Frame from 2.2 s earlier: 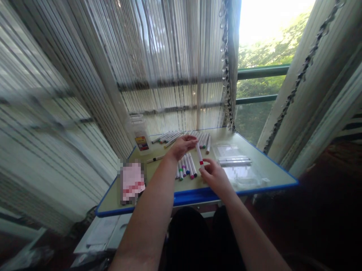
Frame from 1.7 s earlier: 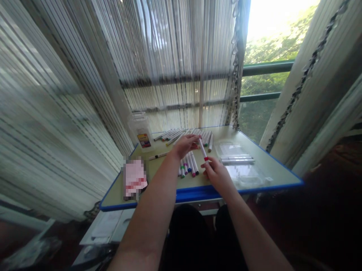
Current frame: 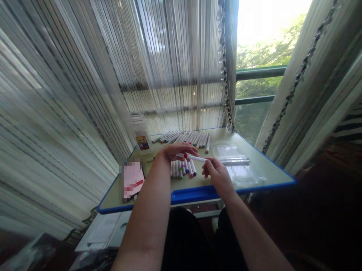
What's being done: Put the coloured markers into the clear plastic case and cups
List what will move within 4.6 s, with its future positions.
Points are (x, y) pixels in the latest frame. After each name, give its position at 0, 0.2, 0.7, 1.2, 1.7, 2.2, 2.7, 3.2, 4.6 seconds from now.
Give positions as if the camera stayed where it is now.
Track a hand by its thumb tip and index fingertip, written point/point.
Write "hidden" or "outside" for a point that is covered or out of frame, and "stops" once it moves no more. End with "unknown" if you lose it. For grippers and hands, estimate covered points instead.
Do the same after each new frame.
white marker with pink-red band: (193, 157) (198, 153) (200, 150) (201, 151) (201, 150) (200, 149) (201, 152) stops
left hand: (193, 150)/(196, 151) (189, 147)/(193, 145) (192, 141)/(192, 144) (190, 146)/(194, 140) (190, 144)/(191, 139) (191, 143)/(194, 137) (192, 143)/(194, 142) (189, 143)/(193, 140) (191, 142)/(192, 140)
right hand: (206, 159)/(204, 162) (208, 159)/(207, 159) (212, 157)/(211, 158) (211, 159)/(212, 159) (210, 158)/(211, 156) (209, 158)/(210, 157) stops

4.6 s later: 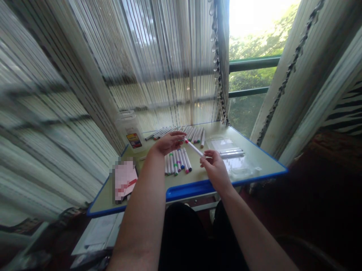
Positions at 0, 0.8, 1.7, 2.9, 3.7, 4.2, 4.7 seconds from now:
white marker with pink-red band: (193, 148) (193, 148) (202, 145) (228, 137) (230, 141) (228, 143) (230, 147)
left hand: (185, 138)/(186, 135) (183, 138)/(185, 134) (188, 139)/(189, 134) (215, 141)/(211, 138) (218, 145)/(215, 143) (214, 149)/(215, 146) (215, 152)/(217, 151)
right hand: (201, 158)/(204, 154) (201, 159)/(202, 155) (210, 151)/(213, 148) (246, 137)/(244, 133) (247, 139)/(245, 137) (245, 141)/(242, 139) (248, 145)/(243, 143)

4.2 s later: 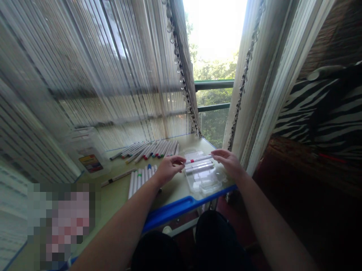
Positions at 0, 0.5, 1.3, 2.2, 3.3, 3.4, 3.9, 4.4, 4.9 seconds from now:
white marker with pink-red band: (199, 159) (201, 163) (199, 164) (202, 168) (201, 171) stops
left hand: (186, 167)/(187, 163) (187, 169)/(189, 169) (186, 163)/(187, 163) (186, 175)/(189, 173) (189, 176)/(191, 175) stops
right hand: (213, 156)/(212, 154) (217, 160)/(212, 158) (212, 167)/(210, 165) stops

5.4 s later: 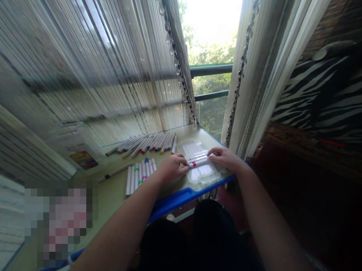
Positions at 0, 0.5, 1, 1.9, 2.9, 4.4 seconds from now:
left hand: (188, 169)/(189, 170) (187, 168)/(188, 168) (186, 165)/(188, 166) (184, 163)/(187, 163) (187, 166)/(187, 164) (151, 153)/(155, 151)
right hand: (210, 158)/(207, 157) (211, 158)/(207, 151) (211, 155)/(208, 157) (212, 155)/(207, 155) (213, 156)/(209, 156) (157, 170)/(151, 170)

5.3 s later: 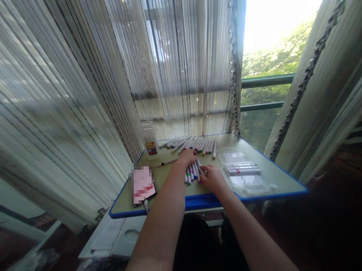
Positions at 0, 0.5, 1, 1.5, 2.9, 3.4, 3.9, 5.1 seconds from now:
white marker with dark purple end: (199, 166) (201, 160) (203, 159) (205, 157) stops
left hand: (196, 158)/(199, 157) (196, 151)/(197, 150) (195, 146)/(195, 145) (194, 146)/(195, 146) (197, 152)/(197, 147) stops
right hand: (202, 174)/(199, 169) (208, 172)/(202, 165) (208, 168)/(205, 162) (213, 164)/(213, 156) (216, 162)/(214, 159) stops

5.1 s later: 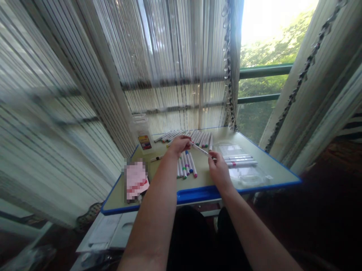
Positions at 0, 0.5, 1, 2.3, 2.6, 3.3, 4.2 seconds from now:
white marker with dark purple end: (202, 150) (201, 148) (201, 150) (204, 149) (211, 147) (208, 146) (211, 146)
left hand: (190, 143)/(191, 139) (191, 139)/(191, 139) (193, 137)/(190, 141) (197, 138)/(194, 142) (197, 140)/(197, 140) (195, 139)/(194, 140) (198, 139)/(198, 140)
right hand: (210, 156)/(208, 153) (210, 155)/(207, 154) (210, 154)/(206, 155) (217, 154)/(214, 150) (222, 152)/(219, 148) (219, 151)/(220, 152) (224, 155)/(224, 155)

